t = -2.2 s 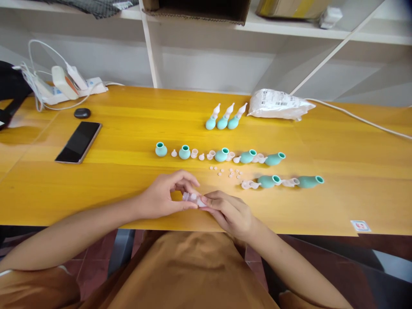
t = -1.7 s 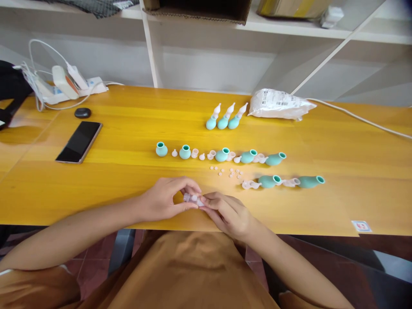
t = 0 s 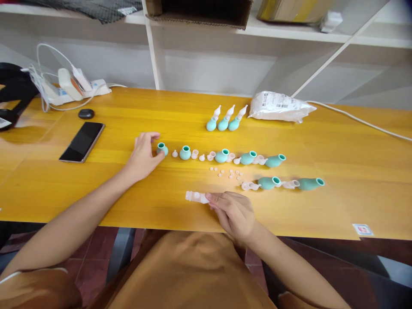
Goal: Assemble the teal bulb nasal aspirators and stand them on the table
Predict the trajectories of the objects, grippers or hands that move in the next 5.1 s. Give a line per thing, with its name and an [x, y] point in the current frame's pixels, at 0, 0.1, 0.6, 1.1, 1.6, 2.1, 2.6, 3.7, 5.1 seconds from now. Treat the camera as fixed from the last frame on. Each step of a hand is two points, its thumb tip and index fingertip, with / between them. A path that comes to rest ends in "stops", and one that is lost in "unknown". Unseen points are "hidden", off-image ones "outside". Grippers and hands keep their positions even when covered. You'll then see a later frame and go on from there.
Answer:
translucent aspirator nozzle assembly: [198, 197] [198, 197] [196, 192] [208, 207] [207, 195] [205, 196] [203, 205] [204, 200] [203, 196]
teal rubber bulb: [162, 150] [163, 149] [173, 166] [181, 182] [179, 185] [178, 187] [182, 195] [187, 197] [183, 194]
left hand: [162, 150]/[160, 140] [165, 152]/[161, 148] [175, 170]/[174, 160] [187, 197]/[184, 179] [187, 200]/[184, 183] [188, 199]/[189, 190] [191, 205]/[195, 201] [193, 202]/[195, 197] [197, 200]/[194, 194]
right hand: [215, 203]/[205, 194] [215, 203]/[204, 194] [210, 199]/[202, 193] [225, 212]/[218, 208] [223, 201]/[217, 200] [213, 202]/[207, 195] [203, 208]/[197, 201] [201, 203]/[198, 198] [202, 200]/[202, 197]

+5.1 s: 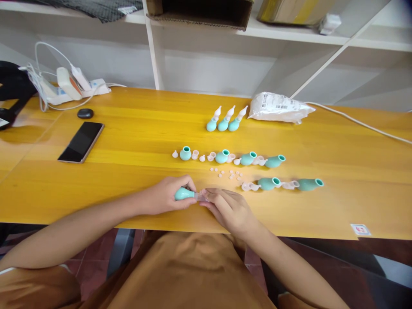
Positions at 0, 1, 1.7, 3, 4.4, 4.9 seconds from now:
translucent aspirator nozzle assembly: [203, 197] [202, 198] [202, 199] [205, 201] [250, 116] [248, 118]
teal rubber bulb: [184, 195] [185, 199] [186, 200] [186, 199] [242, 127] [242, 127]
left hand: [198, 201]/[194, 195] [192, 204]/[189, 197] [192, 205]/[190, 198] [195, 210]/[199, 190] [195, 209]/[202, 202] [192, 204]/[199, 200]
right hand: [202, 201]/[202, 198] [201, 203]/[201, 198] [200, 205]/[200, 198] [201, 210]/[201, 203] [256, 117]/[249, 109] [268, 107]/[258, 106]

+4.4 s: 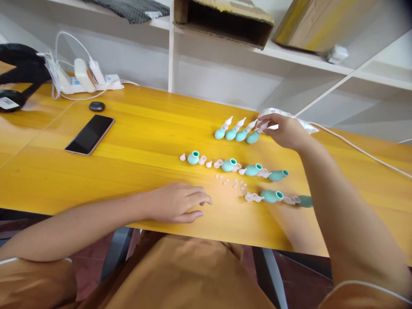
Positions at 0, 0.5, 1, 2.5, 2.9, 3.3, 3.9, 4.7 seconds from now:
white pointed nozzle tip: [183, 158] [183, 158] [183, 158] [190, 188] [193, 191] [197, 193] [200, 197] [202, 200]
tiny translucent valve: [218, 177] [218, 177] [218, 177] hidden [206, 196] [211, 195] [206, 198] hidden
left hand: [200, 214]/[207, 207] [198, 208]/[204, 205] [178, 155]/[182, 150] [190, 190]/[193, 190] [193, 195]/[198, 192] [199, 195]/[201, 193] [204, 202]/[203, 194] [207, 204]/[202, 198]
right hand: [264, 129]/[257, 121] [277, 122]/[266, 119] [252, 185]/[238, 179] [217, 189]/[207, 187] [210, 200]/[203, 199] [217, 197]/[206, 195] [212, 201]/[203, 198] [210, 202]/[204, 201]

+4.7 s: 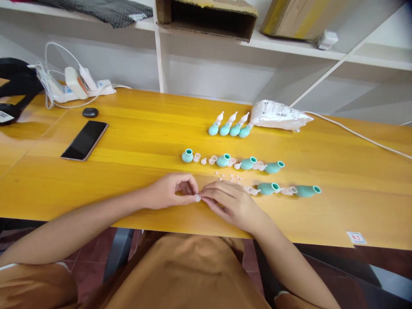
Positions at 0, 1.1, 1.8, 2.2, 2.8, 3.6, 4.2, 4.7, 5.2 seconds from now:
white pointed nozzle tip: [197, 197] [197, 199] [196, 198] [191, 190] [188, 179] [188, 180] hidden hidden hidden
clear plastic chamber: [196, 157] [196, 157] [196, 157] [196, 157] [196, 157] [197, 161] [197, 167] [194, 172] [197, 176]
left hand: [201, 201]/[197, 196] [201, 206]/[200, 194] [201, 203]/[197, 195] [192, 191]/[194, 192] [187, 174]/[191, 170] [189, 173]/[194, 168] [191, 175]/[196, 170] [193, 178]/[193, 177] [194, 185]/[196, 184]
right hand: [205, 199]/[199, 198] [205, 201]/[198, 198] [206, 202]/[198, 199] [218, 179]/[215, 182] [229, 175]/[222, 174] [227, 177]/[222, 179] [227, 176]/[222, 177] [220, 177]/[214, 176] [216, 178]/[214, 181]

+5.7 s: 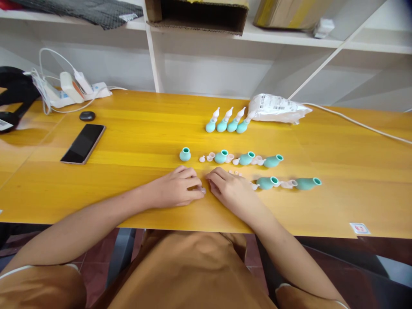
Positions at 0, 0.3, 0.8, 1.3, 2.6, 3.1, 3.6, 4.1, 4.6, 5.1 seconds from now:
white pointed nozzle tip: [185, 181] [185, 181] [185, 181] [185, 181] [185, 181] [185, 181] [185, 181] [184, 185] [189, 188] [192, 193]
left hand: [194, 194]/[197, 196] [194, 195]/[200, 196] [196, 191]/[201, 189] [199, 196]/[201, 193] [198, 195]/[202, 191] [199, 196]/[198, 189] [188, 195]/[192, 185] [184, 186]/[184, 187] [188, 191]/[190, 191] [191, 196]/[192, 195]
right hand: [213, 180]/[209, 181] [215, 182]/[208, 182] [211, 189]/[207, 189] [206, 195]/[200, 193] [208, 198]/[201, 194] [202, 201]/[199, 188] [208, 187]/[201, 182] [210, 185]/[204, 182] [208, 193]/[204, 192] [210, 192]/[205, 192]

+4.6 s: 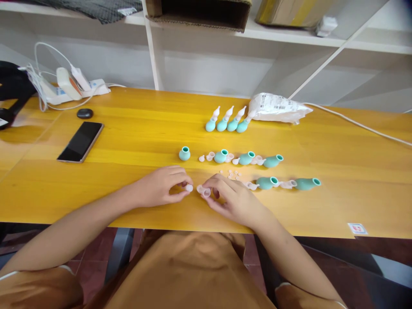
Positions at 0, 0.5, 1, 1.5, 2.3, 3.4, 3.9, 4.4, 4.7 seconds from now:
left hand: [187, 191]/[189, 191] [190, 196]/[191, 195] [191, 193]/[191, 193] [191, 194]/[188, 194] [193, 195]/[195, 196] stops

